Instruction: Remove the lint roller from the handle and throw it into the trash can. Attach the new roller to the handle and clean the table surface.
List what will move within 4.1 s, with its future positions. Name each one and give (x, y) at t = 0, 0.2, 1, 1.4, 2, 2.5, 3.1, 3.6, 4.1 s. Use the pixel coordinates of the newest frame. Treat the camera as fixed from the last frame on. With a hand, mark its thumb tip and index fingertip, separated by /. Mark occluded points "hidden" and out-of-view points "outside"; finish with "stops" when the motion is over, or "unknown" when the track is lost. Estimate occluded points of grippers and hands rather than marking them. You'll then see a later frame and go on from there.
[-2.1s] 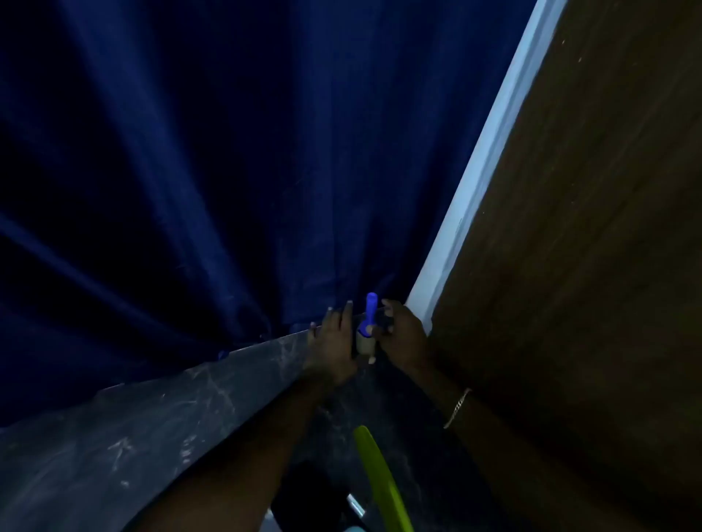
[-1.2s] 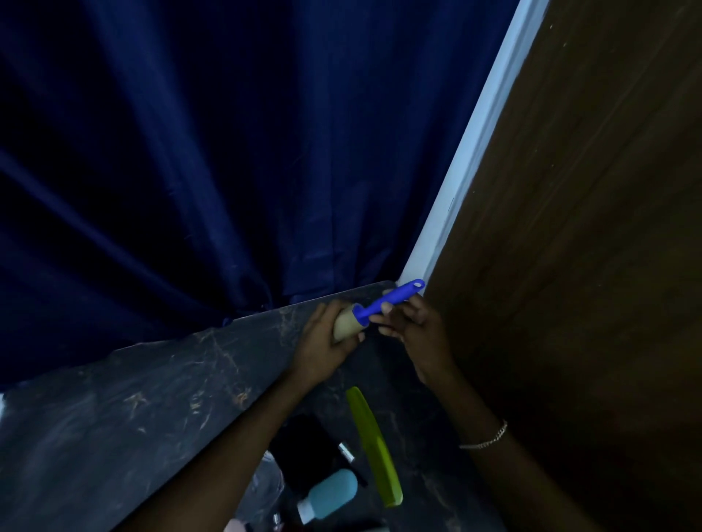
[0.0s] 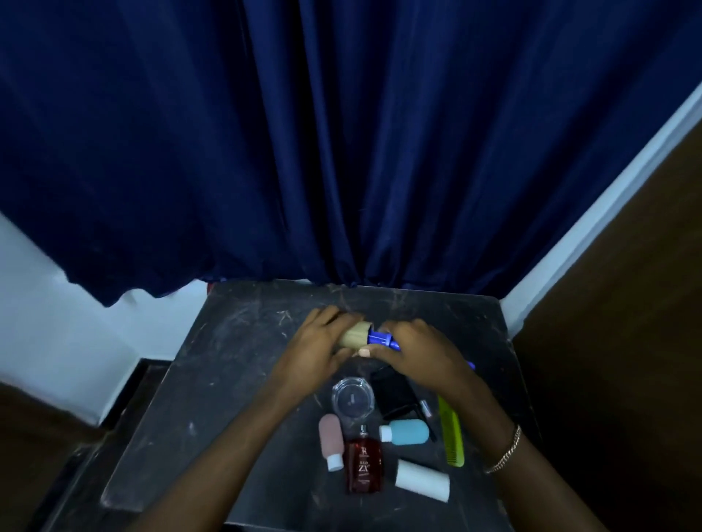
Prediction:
blue lint roller handle: (399, 346) (370, 347) (166, 425) (84, 508) outside outside outside outside outside
used beige lint roll: (353, 335) (315, 340) (72, 438) outside outside outside outside hidden hidden
left hand: (354, 352)/(362, 317) (320, 359)/(322, 321) (90, 456)/(70, 420) outside outside outside outside outside outside/(168, 528)
right hand: (364, 349)/(384, 344) (339, 353)/(355, 343) (167, 428)/(173, 435) (62, 502)/(72, 511) outside outside outside outside outside

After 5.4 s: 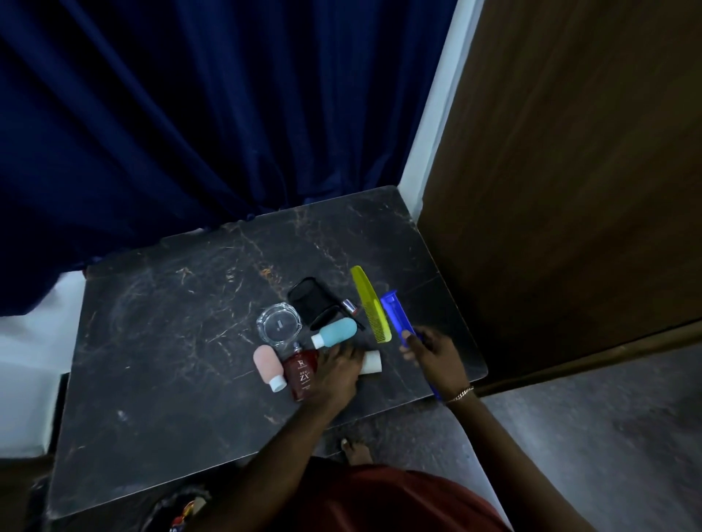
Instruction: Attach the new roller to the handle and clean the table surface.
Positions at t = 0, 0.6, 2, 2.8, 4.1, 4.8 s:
blue lint roller handle: (406, 331) (390, 320) (321, 322) (310, 302) (352, 229) (323, 247)
new white lint roll: (365, 362) (337, 325) (289, 323) (285, 277) (341, 218) (306, 244)
left hand: (351, 376)/(359, 352) (326, 343)/(329, 312) (257, 340)/(275, 303) (249, 297)/(231, 258) (284, 241)/(256, 213) (280, 244)/(254, 218)
right hand: (406, 334)/(402, 335) (395, 326)/(392, 315) (318, 327)/(297, 296) (304, 307)/(317, 316) (354, 232)/(360, 234) (320, 250)/(331, 251)

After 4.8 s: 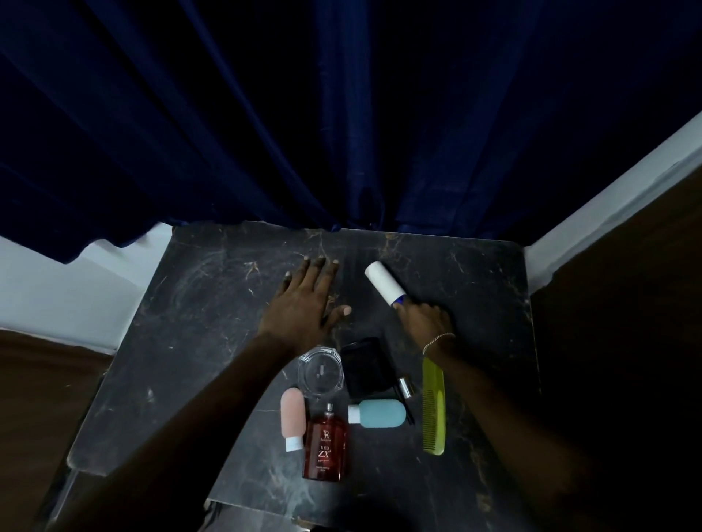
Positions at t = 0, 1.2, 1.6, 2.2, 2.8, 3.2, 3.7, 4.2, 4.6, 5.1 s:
blue lint roller handle: (401, 301) (402, 311) (409, 302) (496, 279) (405, 303) (406, 300) (496, 282) (407, 295) (407, 281) (477, 233)
new white lint roll: (384, 282) (385, 290) (394, 281) (490, 256) (389, 283) (387, 282) (494, 259) (396, 274) (396, 269) (453, 254)
left hand: (348, 303)/(331, 256) (333, 309)/(317, 266) (344, 311)/(327, 261) (339, 313)/(321, 265) (354, 314)/(338, 269) (360, 315)/(348, 270) (350, 304)/(343, 261) (357, 301)/(357, 260) (387, 289)/(396, 249) (459, 264)/(454, 248)
right hand: (397, 304)/(409, 306) (409, 319)/(421, 326) (416, 307)/(427, 318) (496, 297)/(504, 305) (409, 315)/(423, 322) (413, 315)/(428, 324) (496, 291)/(506, 302) (406, 294)/(415, 309) (406, 284)/(420, 299) (470, 234)/(482, 234)

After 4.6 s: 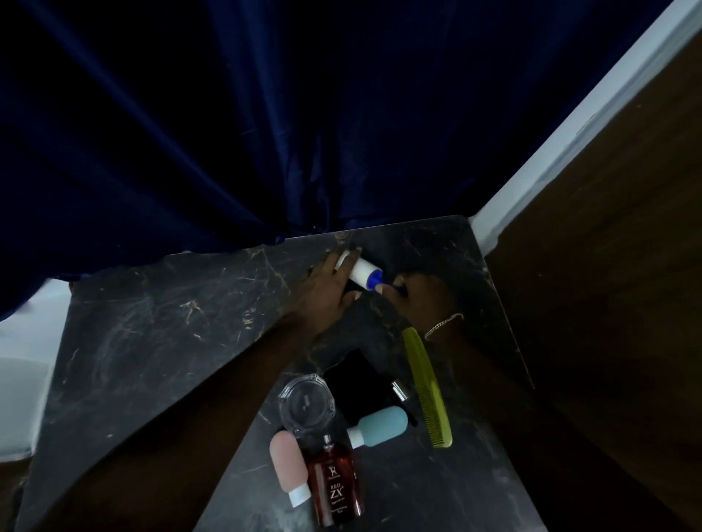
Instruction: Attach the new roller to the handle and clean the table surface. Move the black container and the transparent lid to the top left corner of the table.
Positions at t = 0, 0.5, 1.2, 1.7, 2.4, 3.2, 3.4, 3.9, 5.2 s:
blue lint roller handle: (377, 282) (434, 215) (423, 208) stops
new white lint roll: (360, 271) (412, 241) stops
black cylindrical container: (359, 386) (359, 386) (359, 386) (359, 386) (359, 386) (354, 384) (353, 383) (326, 376) (181, 417)
left hand: (357, 294)/(356, 250) (421, 250)/(411, 235) (421, 241)/(408, 232) (417, 244)/(396, 223) (395, 304)/(377, 255) (346, 395)/(342, 410) (351, 398)/(346, 400) (329, 401)/(311, 391) (183, 466)/(135, 408)
right hand: (378, 285)/(394, 296) (430, 219)/(441, 216) (420, 209)/(425, 208) (420, 215)/(428, 210) (415, 292)/(437, 256) (355, 384)/(371, 381) (355, 386)/(370, 381) (330, 394)/(343, 370) (190, 455)/(204, 392)

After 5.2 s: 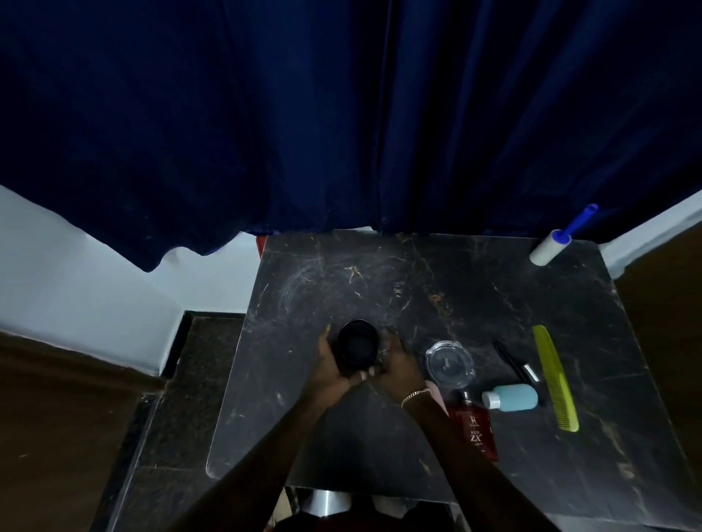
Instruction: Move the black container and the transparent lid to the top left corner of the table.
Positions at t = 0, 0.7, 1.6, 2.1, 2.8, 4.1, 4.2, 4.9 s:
dark pen: (512, 363) hidden (522, 369) (517, 359) (499, 328) (367, 318) stops
left hand: (368, 377)/(329, 329) (494, 357)/(473, 307) (509, 368)/(516, 368) (511, 360)/(512, 363) (502, 339)/(502, 338) (372, 373)/(340, 325) (368, 371)/(343, 328) (354, 363)/(339, 325)
right hand: (371, 372)/(382, 328) (490, 364)/(486, 350) (508, 345)/(509, 343) (509, 342)/(513, 333) (486, 310)/(487, 298) (366, 327)/(368, 320) (366, 326)/(369, 318) (364, 359)/(367, 332)

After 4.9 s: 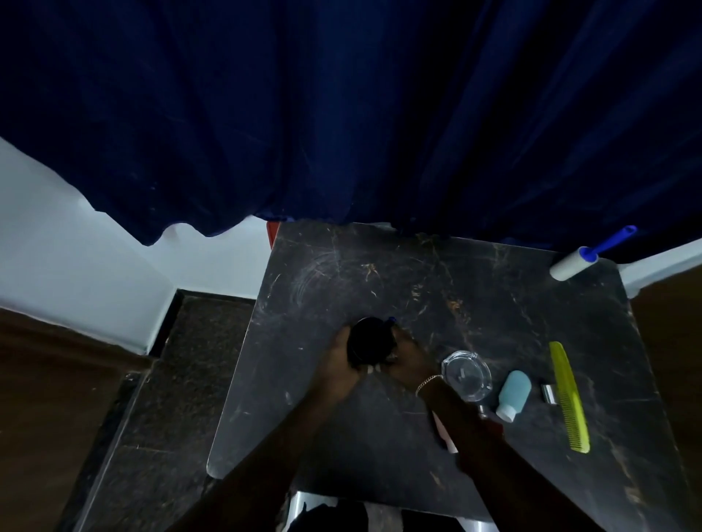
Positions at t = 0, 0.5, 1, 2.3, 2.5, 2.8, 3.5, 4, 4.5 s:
black cylindrical container: (371, 342) (327, 276) (306, 239) stops
round transparent lid: (466, 376) (466, 376) (466, 376) (466, 376) (466, 376) (466, 376) (473, 372) (422, 343) (309, 312)
dark pen: (388, 324) (342, 259) (315, 223) stops
left hand: (372, 369)/(357, 326) (327, 304)/(315, 266) (302, 260)/(291, 223) (394, 349)/(372, 307) (445, 386)/(427, 340) (477, 392)/(455, 352) (452, 367)/(445, 365) (402, 342)/(396, 341) (291, 314)/(287, 317)
right hand: (381, 364)/(385, 336) (340, 271)/(336, 278) (316, 256)/(316, 229) (404, 339)/(418, 296) (453, 375)/(468, 330) (500, 381)/(509, 345) (493, 371)/(490, 362) (443, 339)/(446, 340) (326, 305)/(331, 308)

